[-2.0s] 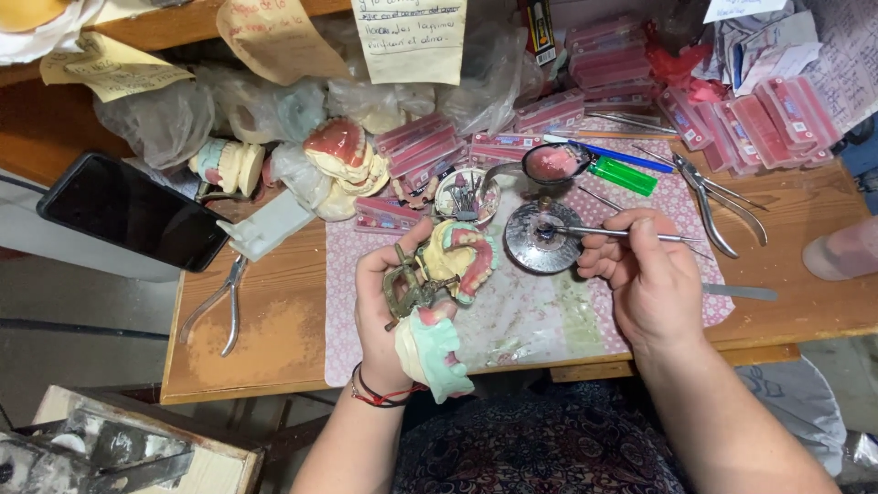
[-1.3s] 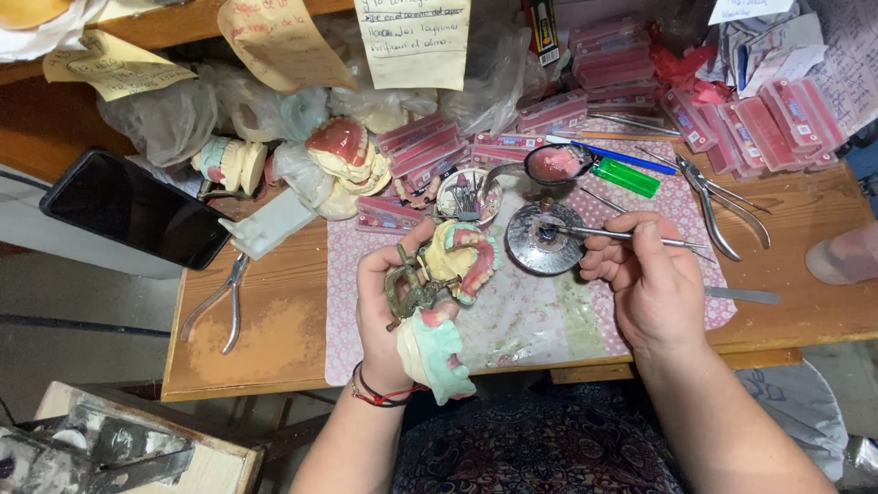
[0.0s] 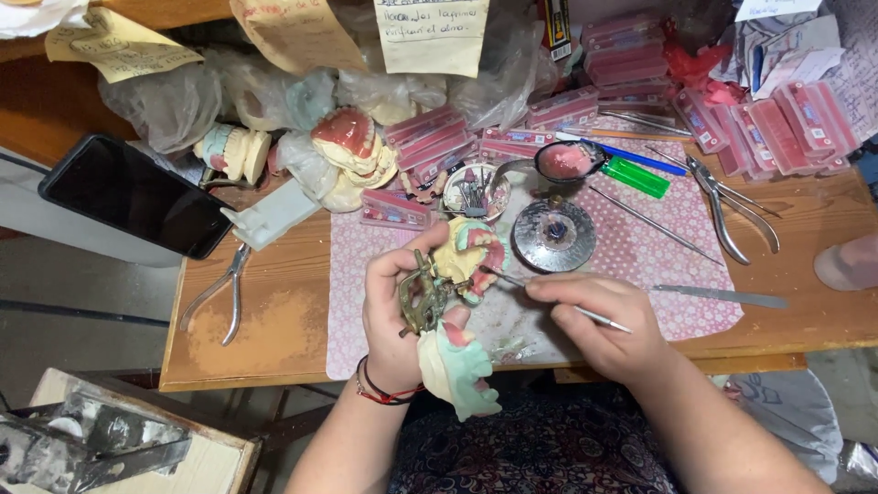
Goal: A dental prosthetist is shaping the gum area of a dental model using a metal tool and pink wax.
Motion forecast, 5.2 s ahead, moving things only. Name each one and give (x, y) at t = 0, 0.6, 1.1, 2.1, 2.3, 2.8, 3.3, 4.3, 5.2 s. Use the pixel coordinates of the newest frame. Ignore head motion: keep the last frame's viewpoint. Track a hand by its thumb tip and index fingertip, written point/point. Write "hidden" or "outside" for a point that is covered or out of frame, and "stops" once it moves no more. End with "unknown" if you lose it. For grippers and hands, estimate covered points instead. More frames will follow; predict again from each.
dental model on metal articulator: (439, 299) (440, 304) (444, 307) (445, 305) (447, 304) (449, 306) (450, 314) (449, 317) (442, 309)
metal wax carving tool: (556, 299) (557, 312) (551, 308) (664, 192) (660, 192) (637, 226) (618, 253) (559, 286) (631, 238)
left hand: (473, 307)/(421, 264) (472, 307)/(420, 270) (477, 310)/(425, 274) (468, 314)/(421, 275) (473, 320)/(422, 276) (472, 315)/(427, 278) (475, 322)/(434, 285) (485, 317)/(438, 291) (475, 311)/(419, 283)
right hand: (556, 308)/(536, 296) (556, 320)/(532, 307) (547, 314)/(526, 301) (666, 177)/(649, 179) (659, 180)/(645, 181) (656, 223)/(636, 224) (622, 249)/(602, 243) (562, 293)/(542, 283) (649, 234)/(626, 229)

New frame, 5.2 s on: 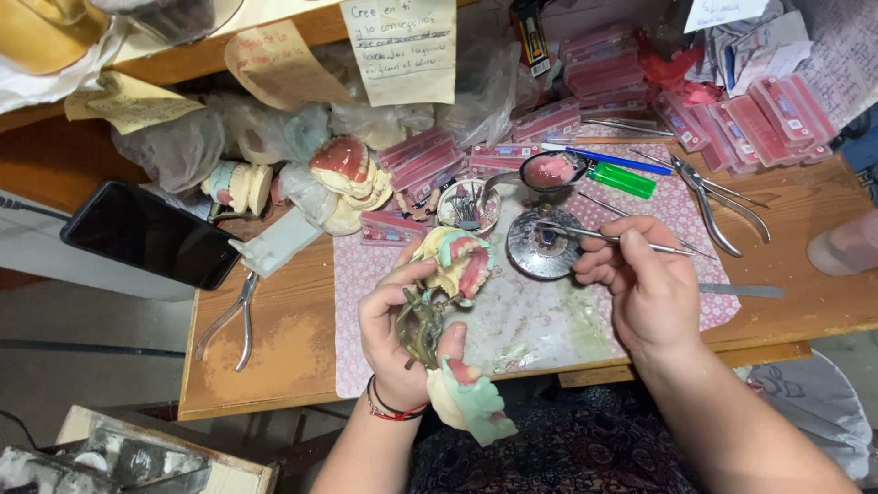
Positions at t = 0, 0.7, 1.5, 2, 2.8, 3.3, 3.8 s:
metal wax carving tool: (615, 240) (615, 243) (617, 243) (617, 244) (553, 303) (541, 316) (547, 324)
left hand: (464, 320)/(410, 298) (457, 315)/(397, 285) (459, 318)/(419, 286) (461, 316)/(419, 287) (469, 320)/(433, 288) stops
right hand: (631, 235)/(609, 232) (629, 235)/(611, 232) (633, 236)/(614, 236) (633, 235)/(616, 235) (551, 310)/(531, 305) (539, 327)/(517, 317) (546, 333)/(521, 324)

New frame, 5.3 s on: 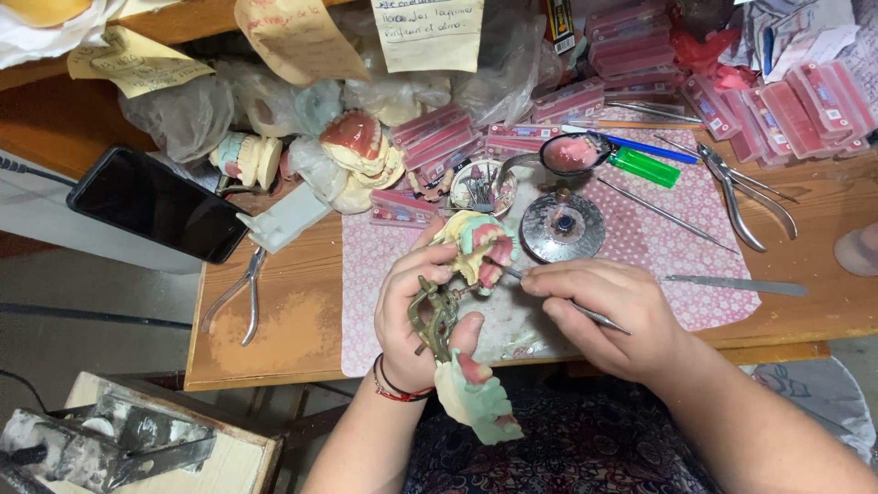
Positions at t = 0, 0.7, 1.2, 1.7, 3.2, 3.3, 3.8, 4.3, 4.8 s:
dental model on metal articulator: (447, 314) (440, 308) (422, 300) (416, 280) stops
metal wax carving tool: (560, 296) (579, 304) (606, 267) (646, 234) (574, 321) (573, 321) (577, 327) (590, 316) (579, 320)
left hand: (484, 314)/(447, 277) (476, 311)/(438, 274) (452, 306)/(412, 265) (426, 282)/(411, 241) (449, 303)/(420, 251) (448, 303)/(418, 251) (443, 298)/(418, 249) (435, 297)/(415, 251) (437, 294)/(416, 249)
right hand: (549, 303)/(530, 293) (579, 306)/(555, 306) (624, 267)/(599, 261) (662, 225)/(636, 223) (560, 328)/(539, 307) (560, 329)/(537, 308) (565, 333)/(544, 313) (582, 321)/(558, 299) (565, 326)/(544, 305)

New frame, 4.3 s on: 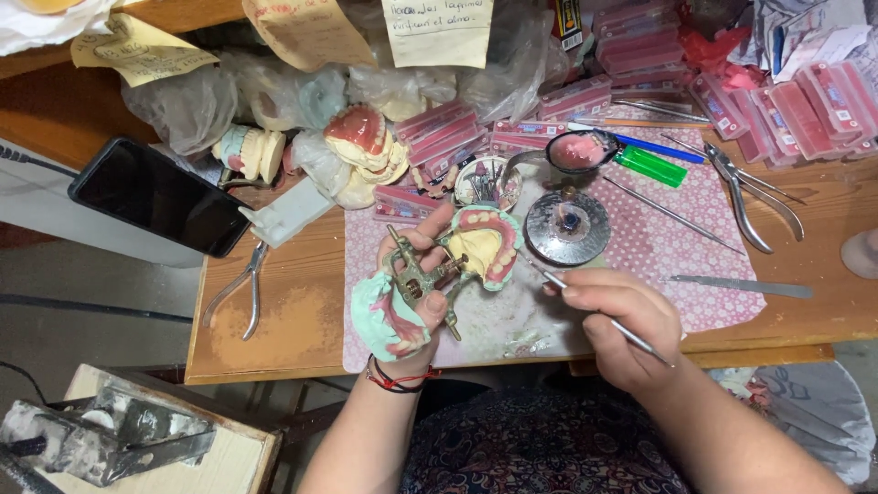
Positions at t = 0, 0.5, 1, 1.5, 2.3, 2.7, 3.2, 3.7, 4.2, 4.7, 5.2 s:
dental model on metal articulator: (427, 277) (427, 276) (418, 275) (409, 264) (413, 287) (428, 299) (441, 307) stops
metal wax carving tool: (598, 313) (587, 318) (587, 318) (666, 240) (649, 237) (647, 238) (648, 238) (668, 180) (664, 190) (604, 257) (597, 267)
left hand: (441, 293)/(420, 246) (443, 289)/(422, 244) (433, 282)/(421, 240) (392, 276)/(424, 246) (425, 297)/(418, 235) (450, 322)/(436, 261) (464, 324)/(447, 265) (460, 314)/(436, 252) (462, 316)/(439, 254) (476, 319)/(445, 262) (474, 316)/(442, 262)
right hand: (590, 319)/(565, 296) (573, 323)/(551, 302) (574, 321)/(554, 302) (690, 239)/(659, 233) (669, 226)/(641, 228) (669, 226)/(643, 228) (674, 225)/(651, 229) (676, 163)/(659, 166) (685, 175)/(654, 181) (628, 247)/(603, 247) (605, 264)/(577, 261)

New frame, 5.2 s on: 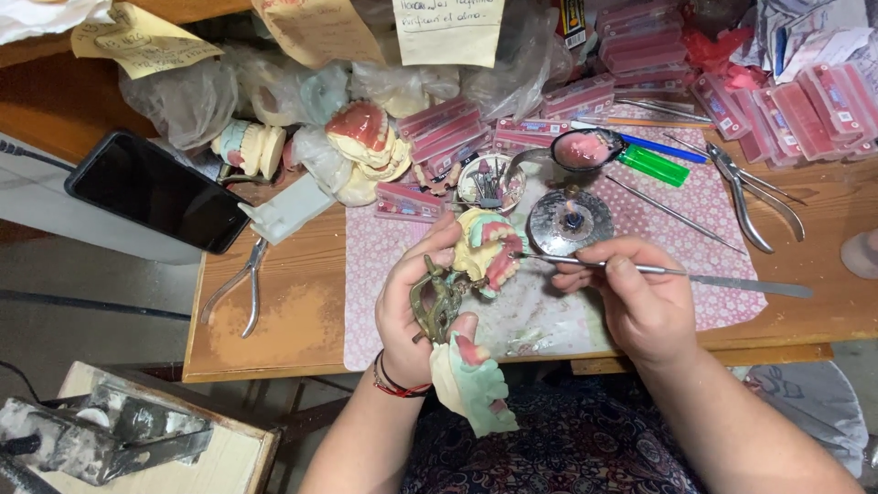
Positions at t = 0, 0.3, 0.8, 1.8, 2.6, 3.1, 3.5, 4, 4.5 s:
metal wax carving tool: (602, 265) (596, 282) (593, 270) (586, 283) (577, 301) (576, 303) (581, 315) (585, 315) (655, 224)
right hand: (611, 262)/(582, 259) (600, 282)/(572, 278) (596, 276)/(572, 269) (579, 287)/(563, 279) (570, 311)/(560, 292) (556, 307)/(546, 289) (562, 318)/(549, 300) (579, 321)/(562, 302) (665, 211)/(640, 212)

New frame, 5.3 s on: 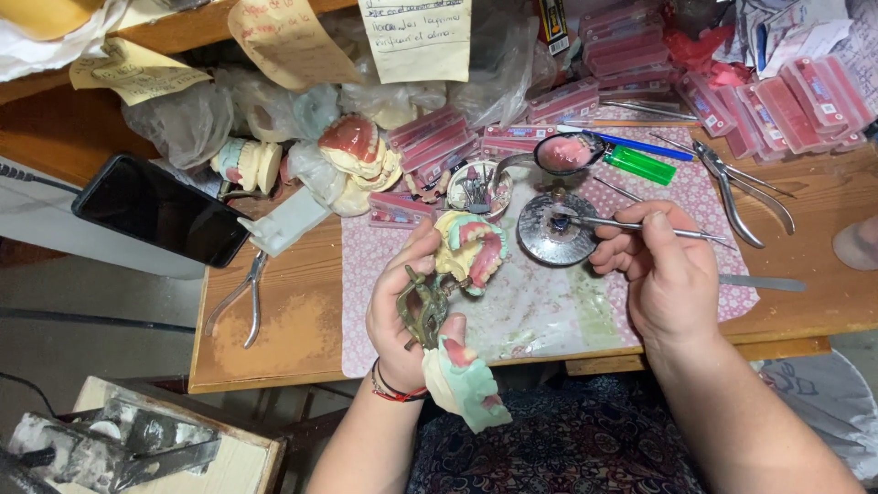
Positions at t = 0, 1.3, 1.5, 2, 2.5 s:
metal wax carving tool: (641, 226) (557, 304) (566, 302) (562, 316) (569, 316)
left hand: (468, 311)/(431, 266) (474, 323)/(445, 277) (474, 323)/(446, 276) (473, 323)/(445, 278) (458, 326)/(436, 275)
right hand: (656, 213)/(626, 215) (549, 312)/(529, 299) (553, 311)/(534, 298) (555, 322)/(533, 307) (563, 324)/(543, 305)

